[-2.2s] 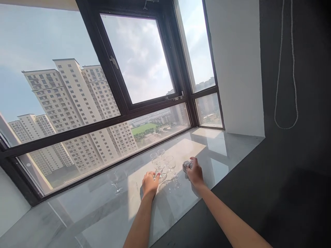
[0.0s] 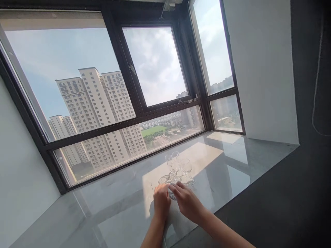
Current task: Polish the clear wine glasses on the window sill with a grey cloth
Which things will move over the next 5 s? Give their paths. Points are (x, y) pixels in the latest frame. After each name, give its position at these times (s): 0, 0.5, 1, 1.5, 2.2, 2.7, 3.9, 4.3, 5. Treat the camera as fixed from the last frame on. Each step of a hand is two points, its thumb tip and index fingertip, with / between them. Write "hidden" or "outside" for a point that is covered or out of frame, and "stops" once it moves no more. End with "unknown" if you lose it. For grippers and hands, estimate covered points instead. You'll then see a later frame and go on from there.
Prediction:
grey cloth: (172, 192) (184, 169) (181, 180) (202, 171) stops
clear wine glass: (167, 185) (166, 184) (167, 184) (169, 182) (177, 183) (179, 184) (178, 182) (167, 190) (130, 186)
left hand: (166, 190)/(171, 192) (169, 187)/(171, 186) (171, 189)/(174, 192) (172, 189)/(174, 189) (176, 191)/(175, 184) (181, 199)/(183, 191) (186, 201)/(184, 189) (175, 207)/(174, 198) (137, 197)/(135, 195)
right hand: (181, 197)/(167, 188) (188, 171)/(183, 159) (182, 182)/(181, 166) (202, 171)/(205, 163) stops

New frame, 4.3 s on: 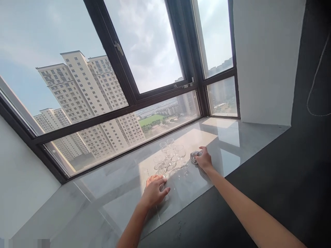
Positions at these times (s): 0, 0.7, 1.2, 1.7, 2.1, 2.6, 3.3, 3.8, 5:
clear wine glass: (161, 175) (126, 173) (124, 170) stops
clear wine glass: (169, 161) (169, 161) (169, 161) (169, 159) (151, 174) (125, 177) (122, 179) stops
clear wine glass: (181, 158) (181, 158) (181, 158) (181, 158) (181, 158) (181, 158) (181, 158) (181, 162) (113, 195)
left hand: (169, 189)/(169, 181) (134, 182)/(133, 180) (147, 180)/(149, 176) (176, 172)/(175, 164) (159, 192)/(161, 183) (131, 188)/(131, 184) (152, 186)/(155, 185) (193, 176)/(190, 168) (125, 204)/(127, 200)

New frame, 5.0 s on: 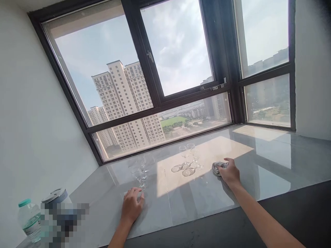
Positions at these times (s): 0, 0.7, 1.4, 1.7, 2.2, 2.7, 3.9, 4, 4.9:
clear wine glass: (134, 183) (138, 178) stops
clear wine glass: (194, 158) (193, 161) (171, 172) (153, 167) (153, 163) stops
clear wine glass: (184, 154) (184, 154) (184, 154) (184, 154) (184, 154) (184, 154) (152, 170) stops
left hand: (142, 194)/(144, 191) (204, 173)/(200, 164) (181, 191)/(178, 181) (165, 176)/(161, 172) (170, 171)/(170, 167) (193, 168)/(192, 165) (164, 181)/(161, 177) (165, 181)/(161, 177) (201, 172)/(200, 168)

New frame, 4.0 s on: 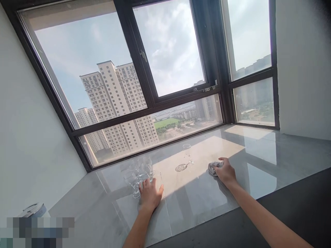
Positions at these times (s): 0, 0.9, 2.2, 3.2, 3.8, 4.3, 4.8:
grey cloth: (214, 168) (214, 166) (214, 168) (214, 167) (214, 167) (175, 175) (186, 164)
clear wine glass: (188, 153) (189, 156) (143, 191) (151, 179) (170, 171) (171, 170) (174, 169)
left hand: (161, 185)/(157, 181) (198, 173)/(196, 168) (151, 200)/(150, 212) (155, 185)/(156, 186) (169, 177)/(171, 174) (166, 178)/(169, 175) (168, 174)/(171, 175)
right hand: (214, 165)/(218, 159) (216, 164)/(218, 158) (214, 164)/(219, 159) (214, 163)/(222, 156) (214, 164)/(219, 157) (182, 180)/(170, 168) (189, 165)/(188, 151)

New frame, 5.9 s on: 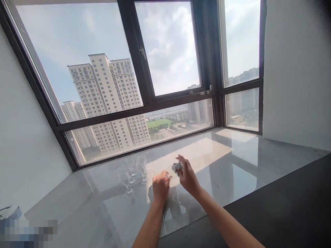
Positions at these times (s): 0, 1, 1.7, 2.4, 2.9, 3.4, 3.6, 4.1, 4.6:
grey cloth: (177, 167) (179, 174) (178, 172) (197, 162) stops
clear wine glass: (172, 173) (172, 177) (169, 170) (170, 168) (173, 164) (179, 154) stops
left hand: (168, 176)/(169, 176) (164, 177)/(168, 178) (170, 175)/(173, 176) (172, 175)/(172, 177) (175, 174)/(175, 176) (178, 162)/(180, 162) (172, 169)/(175, 169) (153, 181)/(150, 185) (152, 180)/(150, 183)
right hand: (181, 169)/(177, 157) (181, 177)/(181, 163) (178, 174)/(180, 163) (196, 163)/(197, 155) stops

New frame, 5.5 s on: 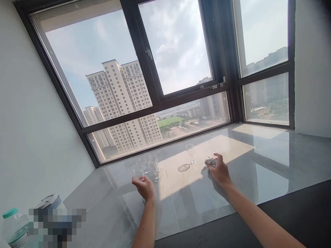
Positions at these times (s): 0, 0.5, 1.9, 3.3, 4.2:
grey cloth: (211, 163) (202, 165) (192, 173) (188, 177) (215, 162)
clear wine glass: (138, 176) (173, 169) (183, 173) (178, 173) (194, 162)
left hand: (144, 176)/(135, 174) (175, 175)/(174, 174) (172, 180)/(178, 182) (181, 177)/(181, 185) (197, 175)/(197, 169)
right hand: (210, 163)/(213, 155) (202, 167)/(203, 157) (194, 177)/(192, 166) (186, 178)/(189, 163) (214, 161)/(218, 153)

